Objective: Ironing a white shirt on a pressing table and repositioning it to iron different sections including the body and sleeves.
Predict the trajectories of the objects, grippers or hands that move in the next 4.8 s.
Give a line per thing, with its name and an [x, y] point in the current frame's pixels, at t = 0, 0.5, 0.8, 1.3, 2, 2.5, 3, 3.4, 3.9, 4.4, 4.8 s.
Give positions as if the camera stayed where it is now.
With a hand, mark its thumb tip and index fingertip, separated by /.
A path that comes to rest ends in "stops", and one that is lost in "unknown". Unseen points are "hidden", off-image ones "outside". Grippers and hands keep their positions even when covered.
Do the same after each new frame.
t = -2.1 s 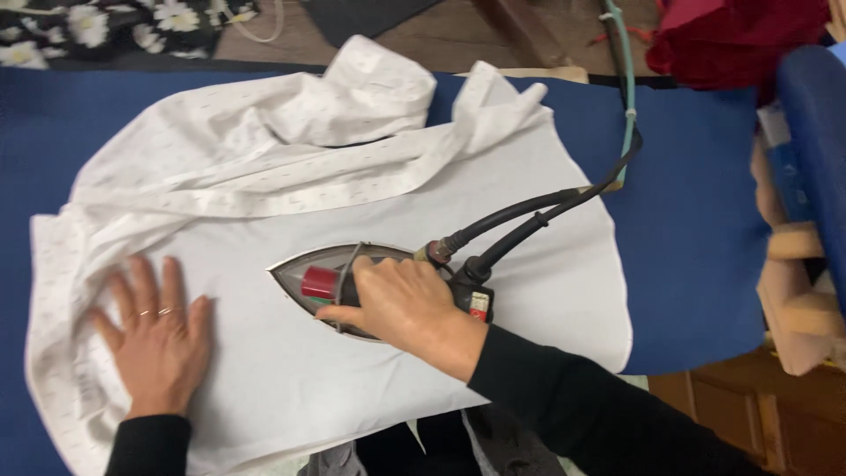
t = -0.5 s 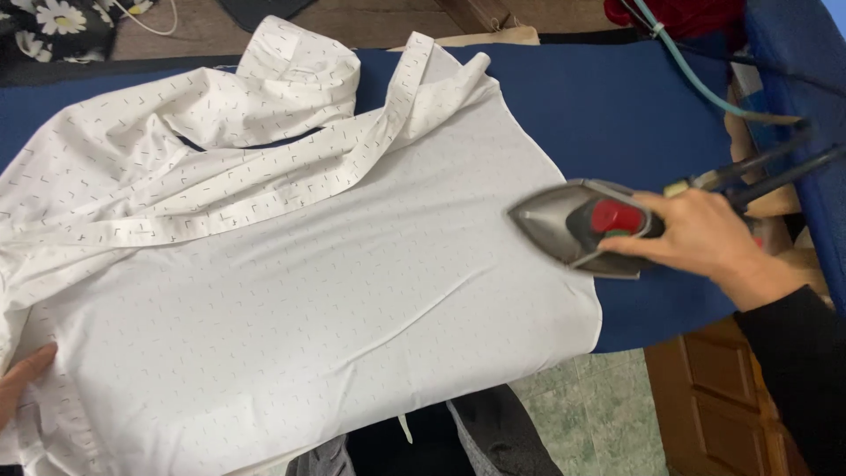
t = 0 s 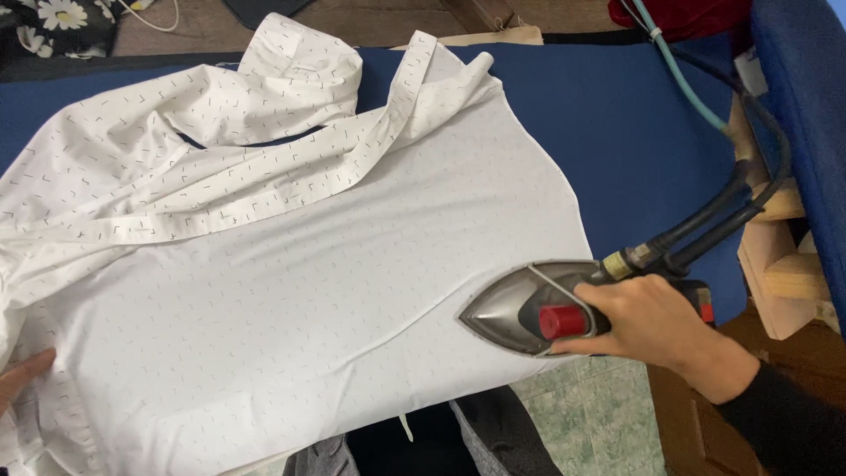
steam iron with red knob: [575, 313] [591, 292] [545, 296] [391, 346] [369, 334] [550, 240] [588, 215] [568, 195] [599, 130] [551, 215] [486, 225]
right hand: [558, 345]/[589, 308] [568, 329]/[603, 290] [517, 342]/[558, 301] [343, 427]/[383, 361] [310, 390]/[363, 341] [516, 248]/[557, 223] [568, 219]/[599, 197] [541, 191]/[583, 183] [580, 85]/[616, 115] [529, 222]/[552, 192] [461, 263]/[487, 214]

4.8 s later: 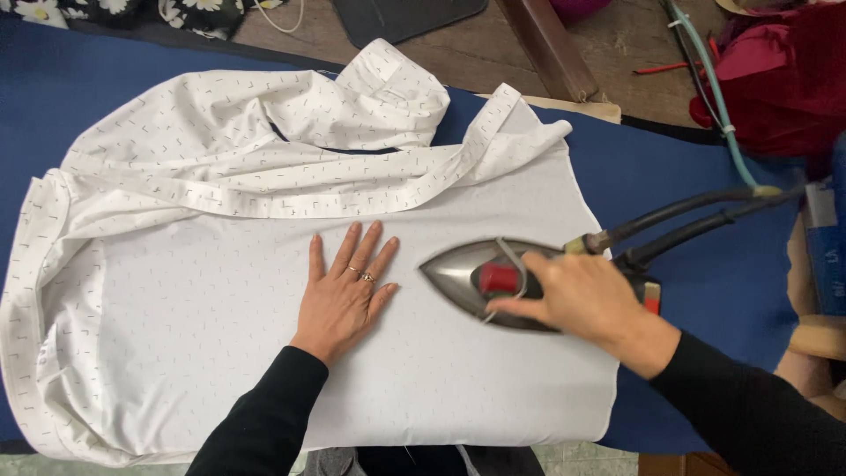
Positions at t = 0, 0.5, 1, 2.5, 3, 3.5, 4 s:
steam iron with red knob: [529, 284] [532, 244] [489, 231] [417, 291] [382, 253] [277, 234] [183, 232]
left hand: [396, 285]/[398, 241] [314, 258]/[303, 216] [290, 236]/[276, 197] [289, 210]/[299, 163] [239, 266]/[232, 218] [116, 212]/[135, 215] [49, 322]/[55, 294]
right hand: [496, 315]/[531, 274] [505, 251]/[540, 219] [442, 229]/[496, 215] [364, 322]/[416, 284] [329, 267]/[387, 248] [194, 257]/[269, 225] [66, 244]/[167, 218]

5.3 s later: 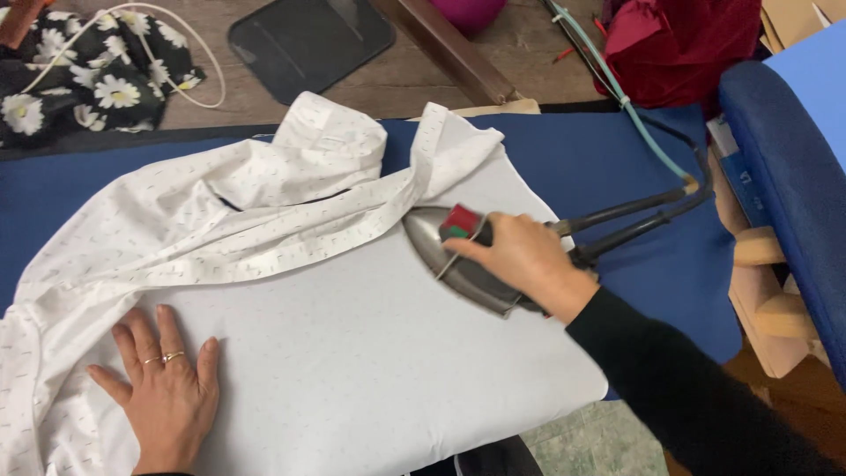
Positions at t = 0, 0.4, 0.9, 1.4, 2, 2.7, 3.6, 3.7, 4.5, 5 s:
steam iron with red knob: [486, 260] [549, 235] [568, 232] [625, 197] stops
white patterned shirt: [297, 311] [297, 311] [297, 311] [297, 311] [311, 300] [324, 330] [354, 368] [352, 347] [362, 327] [368, 318]
left hand: [211, 346]/[160, 311] [251, 326]/[197, 291] [269, 318]/[217, 282] [235, 337]/[199, 297] [63, 420]/outside [79, 440]/[61, 428] outside outside [127, 335]/[121, 327] [239, 334]/[230, 313]
right hand: [445, 246]/[492, 245] [525, 203]/[566, 226] [550, 199]/[580, 220] [610, 148]/[644, 184] [594, 277]/[602, 275] [580, 263]/[585, 271] [618, 333]/[620, 334] [609, 305]/[608, 302] [491, 148]/[491, 139] [519, 178]/[537, 160]

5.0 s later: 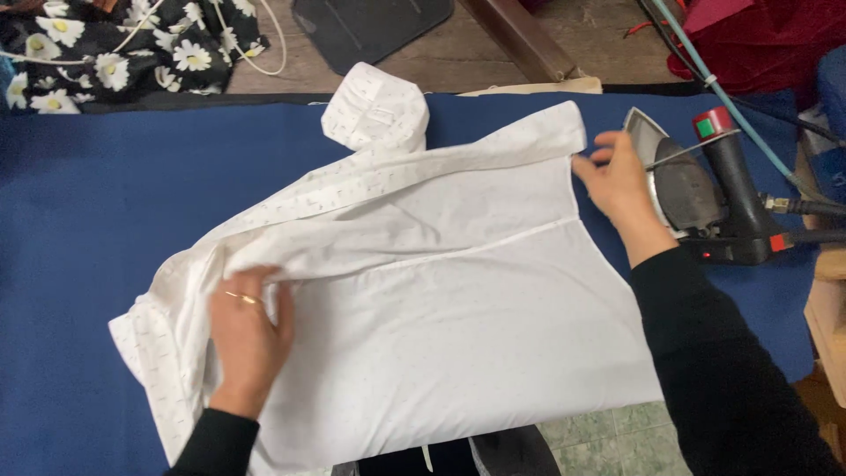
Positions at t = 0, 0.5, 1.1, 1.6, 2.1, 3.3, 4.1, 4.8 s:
steam iron with red knob: [701, 192] [701, 192] [701, 192] [701, 192] [701, 192] [572, 277] [582, 263] [521, 276]
left hand: [282, 290]/[276, 269] [339, 289]/[346, 253] [304, 359]/[297, 318] [359, 327]/[356, 282] [381, 293]/[361, 249] [379, 294]/[357, 252] [427, 317]/[413, 269] [366, 320]/[345, 275]
right hand: [573, 164]/[594, 145] [577, 196]/[586, 188] [650, 355]/[661, 374] [581, 300]/[587, 276] [559, 244]/[566, 205] [560, 325]/[587, 296] [565, 288]/[596, 262] [496, 310]/[527, 275]

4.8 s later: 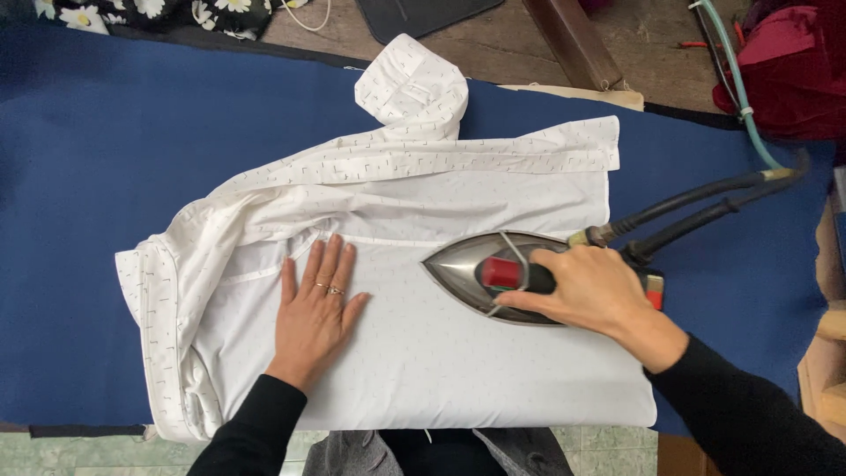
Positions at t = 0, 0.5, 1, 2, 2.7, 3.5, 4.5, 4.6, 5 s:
steam iron with red knob: [531, 278] [402, 273] [439, 276] [535, 280] [374, 287] [342, 292] [377, 286] [436, 290] [636, 304]
left hand: [367, 295]/[354, 245] [282, 297]/[282, 269] [276, 292]/[268, 269] [255, 316]/[226, 292] [210, 300]/[202, 319] [168, 363]/[177, 353] [203, 241]/[234, 228] [256, 239]/[281, 228] [452, 292]/[469, 258]
right hand: [502, 306]/[537, 277] [345, 301]/[397, 274] [395, 305]/[440, 276] [490, 313]/[532, 291] [274, 334]/[337, 296] [220, 343]/[288, 308] [316, 320]/[373, 300] [388, 311]/[445, 294] [653, 278]/[682, 289]

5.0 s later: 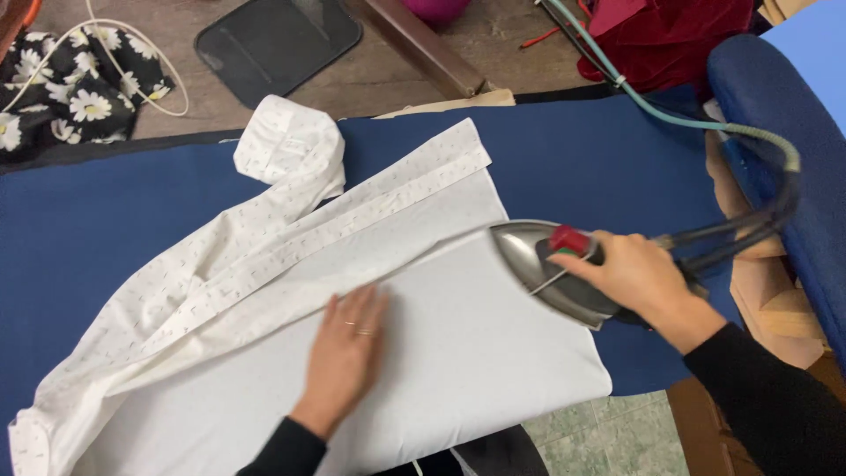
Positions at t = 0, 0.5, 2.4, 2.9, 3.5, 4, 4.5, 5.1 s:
steam iron with red knob: [582, 275] [635, 222] [629, 216] stops
white patterned shirt: [317, 317] [317, 317] outside outside [308, 453] [284, 389] [276, 362] [302, 356]
left hand: [375, 328]/[379, 292] [441, 320]/[428, 271] unknown
right hand: [552, 260]/[587, 260] [624, 164]/[658, 156] [570, 438]/[559, 418] [734, 406]/[738, 400] [707, 198]/[714, 196] [379, 197]/[380, 198] [366, 181]/[369, 186] outside

